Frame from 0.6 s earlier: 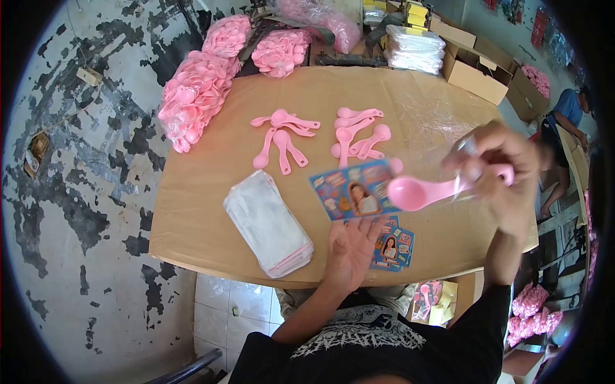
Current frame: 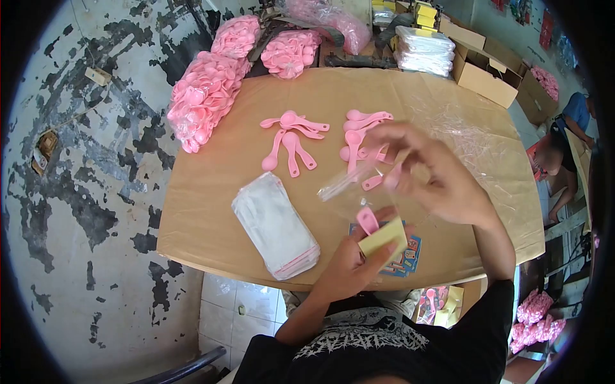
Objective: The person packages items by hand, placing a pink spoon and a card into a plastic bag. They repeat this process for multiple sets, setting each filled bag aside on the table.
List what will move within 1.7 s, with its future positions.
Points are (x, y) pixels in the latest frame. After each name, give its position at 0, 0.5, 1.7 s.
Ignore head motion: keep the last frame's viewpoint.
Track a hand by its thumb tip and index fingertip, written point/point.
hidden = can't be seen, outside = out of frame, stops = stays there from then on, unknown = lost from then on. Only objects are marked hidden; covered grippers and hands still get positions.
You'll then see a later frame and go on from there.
clear plastic bag with pink spoon and card: (372, 221) (379, 242) (352, 224)
left hand: (393, 247)/(394, 214) (357, 213)/(364, 198) (330, 196)/(336, 177)
right hand: (383, 178)/(375, 147) (386, 204)/(379, 191) (435, 117)/(427, 102)

